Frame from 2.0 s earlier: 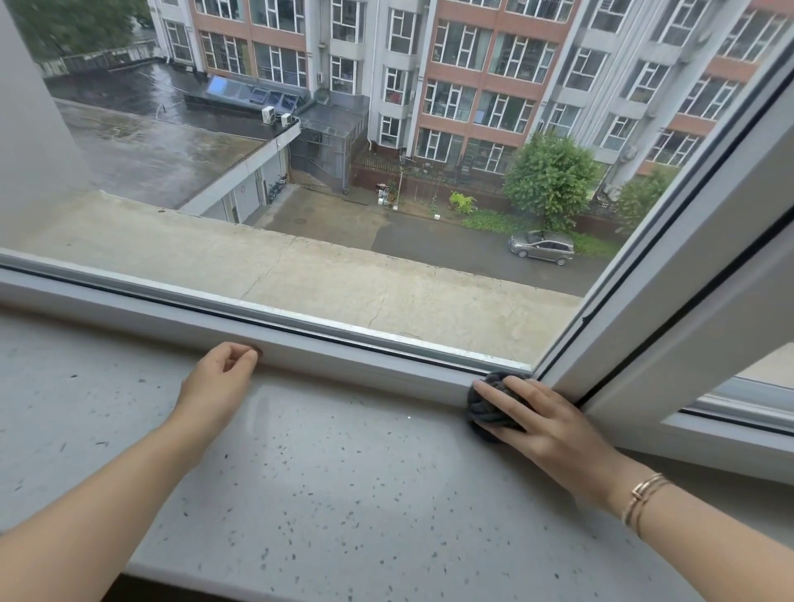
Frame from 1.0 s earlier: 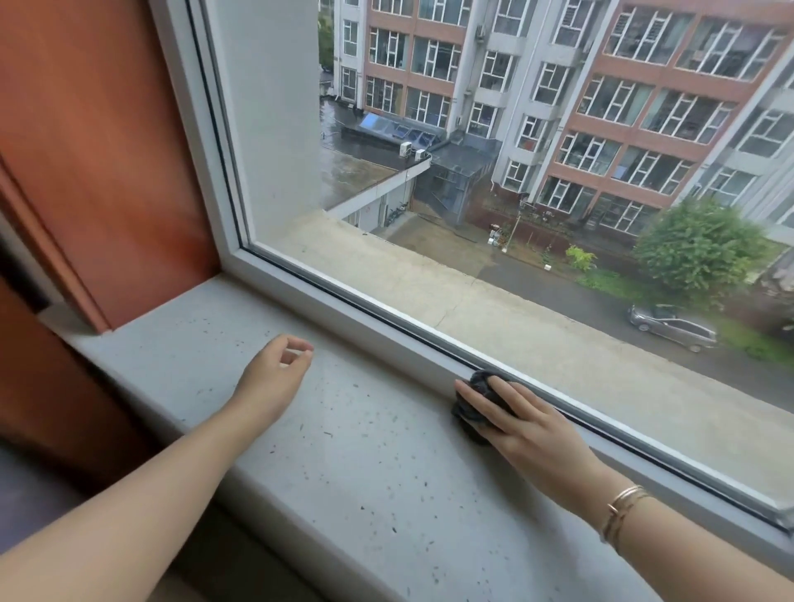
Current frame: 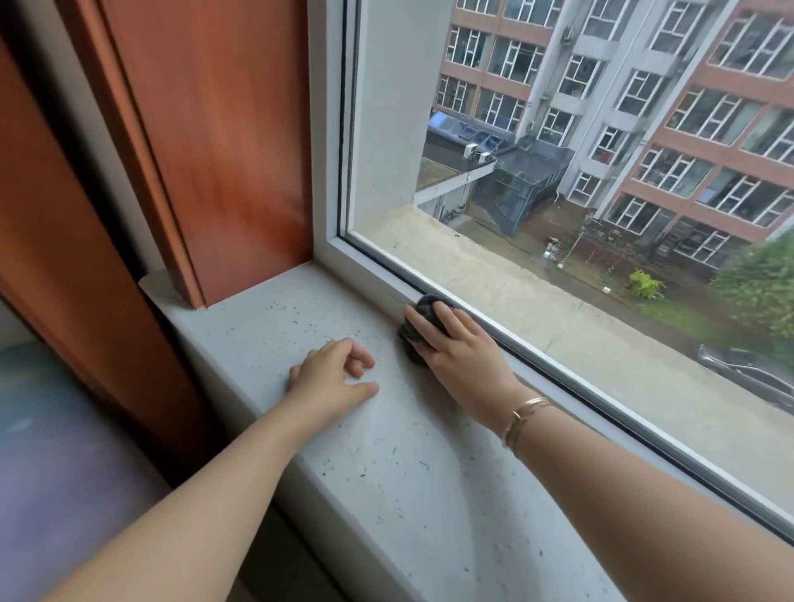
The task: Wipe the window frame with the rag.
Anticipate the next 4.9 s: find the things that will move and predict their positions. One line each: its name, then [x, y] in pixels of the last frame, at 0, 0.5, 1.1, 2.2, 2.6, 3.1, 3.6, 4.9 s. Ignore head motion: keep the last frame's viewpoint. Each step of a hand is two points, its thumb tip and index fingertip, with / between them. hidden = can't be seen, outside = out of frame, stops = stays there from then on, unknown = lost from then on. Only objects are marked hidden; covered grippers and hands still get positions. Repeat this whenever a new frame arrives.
dark gray rag: [424, 329] [416, 324] [379, 297] [321, 249] [314, 177] [320, 247] [318, 76] outside
left hand: [378, 376]/[370, 360] [371, 372]/[368, 357] [300, 314]/[282, 302] [298, 313]/[286, 296] [299, 314]/[286, 295] [300, 315]/[286, 298] [217, 131]/[235, 123] outside
right hand: [444, 355]/[422, 333] [437, 342]/[414, 326] [396, 311]/[379, 302] [323, 256]/[322, 267] [325, 180]/[325, 192] [337, 263]/[339, 262] [343, 107]/[337, 100] outside

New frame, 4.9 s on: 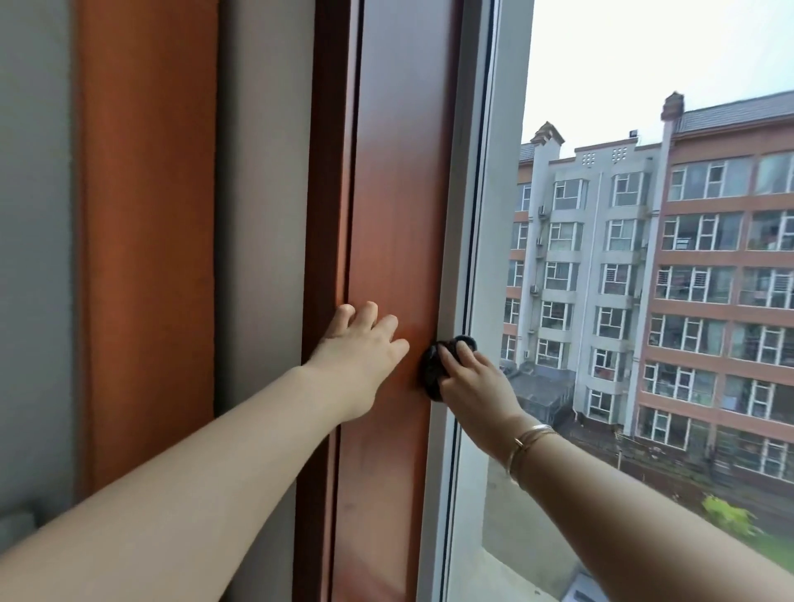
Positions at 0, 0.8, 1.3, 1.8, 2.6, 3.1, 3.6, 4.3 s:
dark gray rag: [443, 365] [449, 317] [446, 328] [449, 333] [455, 274] [458, 191] [462, 141] [465, 106]
left hand: [366, 367]/[396, 347] [382, 390]/[400, 356] [386, 277]/[386, 279] [391, 279]/[388, 279] [386, 238]/[396, 246] [386, 99]/[388, 75] outside outside
right hand: [468, 399]/[455, 383] [463, 345]/[455, 332] [463, 360]/[447, 344] [467, 385]/[452, 358] [461, 287]/[449, 278] [468, 220]/[462, 220] [480, 161]/[455, 162] [471, 113]/[454, 125]

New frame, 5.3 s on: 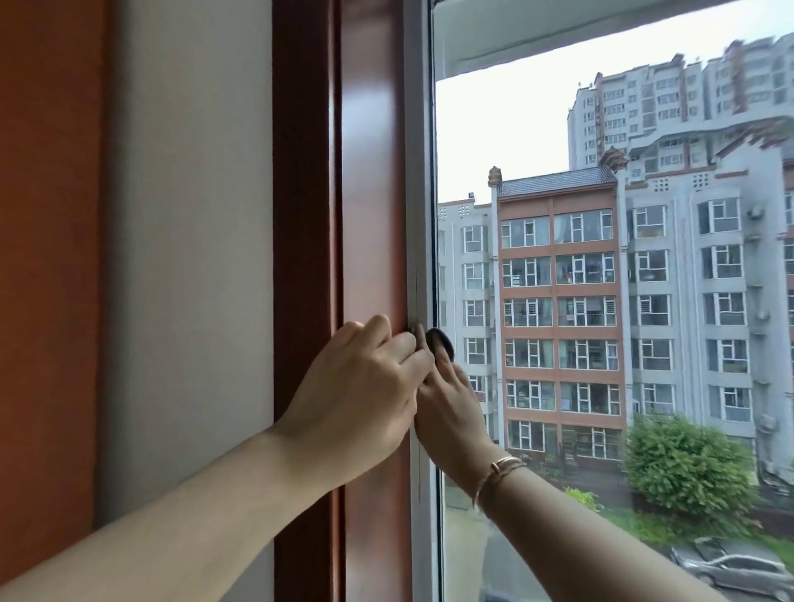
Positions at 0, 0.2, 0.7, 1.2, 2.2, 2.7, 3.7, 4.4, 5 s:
dark gray rag: [438, 349] [423, 321] [424, 284] [416, 186] [406, 50] [404, 40] outside outside outside
left hand: [409, 383]/[413, 379] [379, 266]/[382, 267] [373, 242]/[377, 241] [369, 244]/[386, 240] [391, 28]/[395, 28] outside outside outside outside
right hand: [414, 383]/[408, 343] [426, 349]/[410, 316] [423, 319]/[408, 286] [416, 223]/[411, 186] [404, 77]/[400, 47] [409, 67]/[402, 46] outside outside outside/[431, 1]

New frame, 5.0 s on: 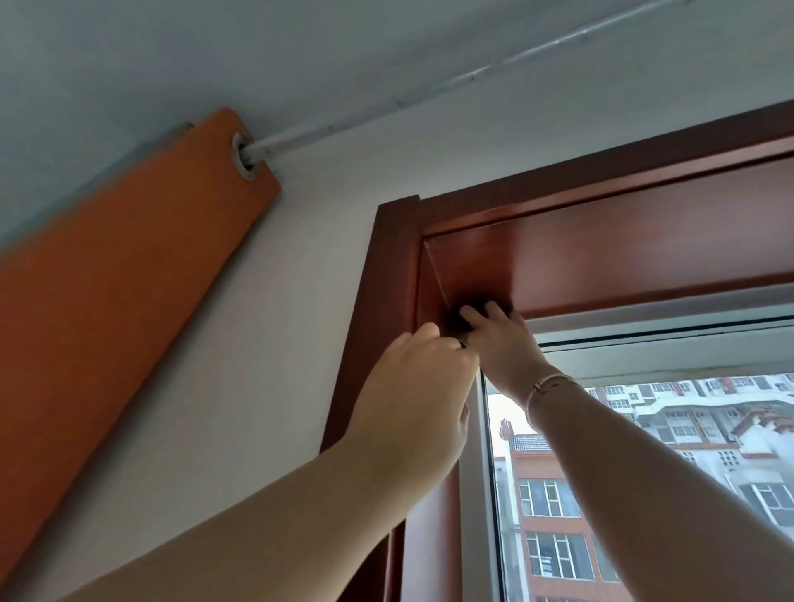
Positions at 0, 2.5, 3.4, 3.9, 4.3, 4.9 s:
dark gray rag: [469, 317] [718, 310] outside outside outside outside
right hand: [488, 357]/[486, 365] [730, 328]/[701, 321] outside outside outside outside/[783, 305]

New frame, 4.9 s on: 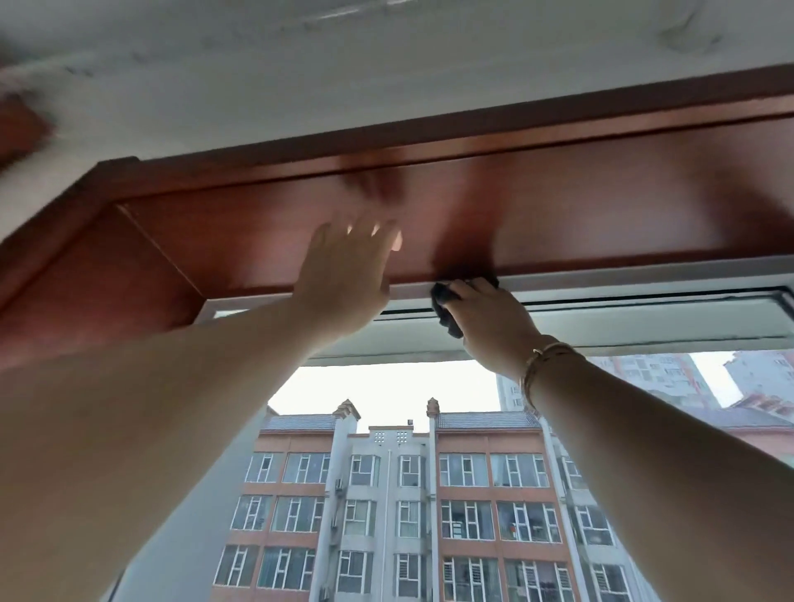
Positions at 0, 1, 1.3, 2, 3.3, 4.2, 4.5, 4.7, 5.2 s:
dark gray rag: [454, 303] [440, 300] [622, 287] [739, 286] outside outside [792, 267] outside outside
left hand: [369, 267]/[393, 239] [372, 252]/[375, 232] [464, 302]/[463, 284] [580, 357]/[577, 340] outside [761, 355]/[787, 355] [773, 366]/outside [785, 372]/outside outside
right hand: [461, 315]/[439, 296] [445, 311]/[428, 294] [637, 304]/[606, 289] [756, 299]/[717, 278] outside outside/[790, 266] outside/[786, 246] [792, 292]/[784, 252] outside

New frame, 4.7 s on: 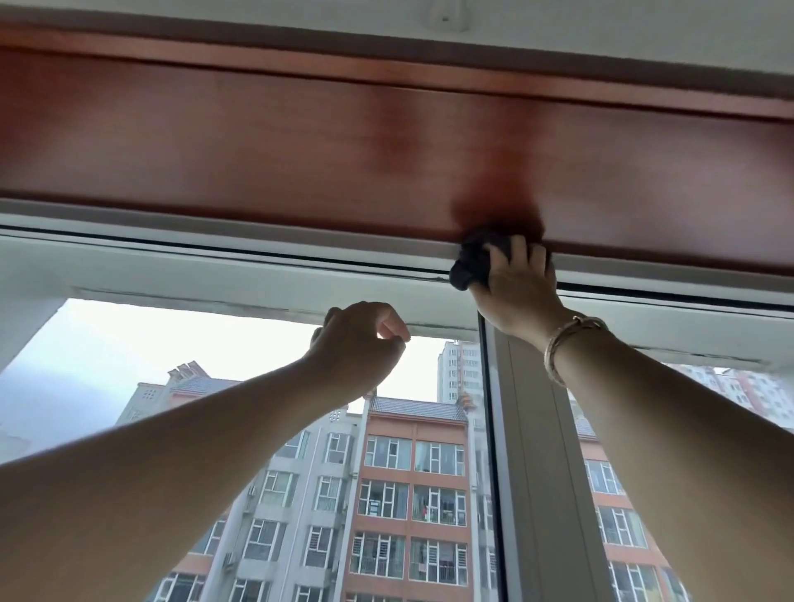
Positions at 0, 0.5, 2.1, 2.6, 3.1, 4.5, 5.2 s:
dark gray rag: [484, 258] [501, 261] hidden outside [529, 480] outside hidden
left hand: [389, 335]/[415, 339] [456, 352]/[479, 325] unknown
right hand: [471, 276]/[485, 242] [500, 274]/[493, 246] unknown

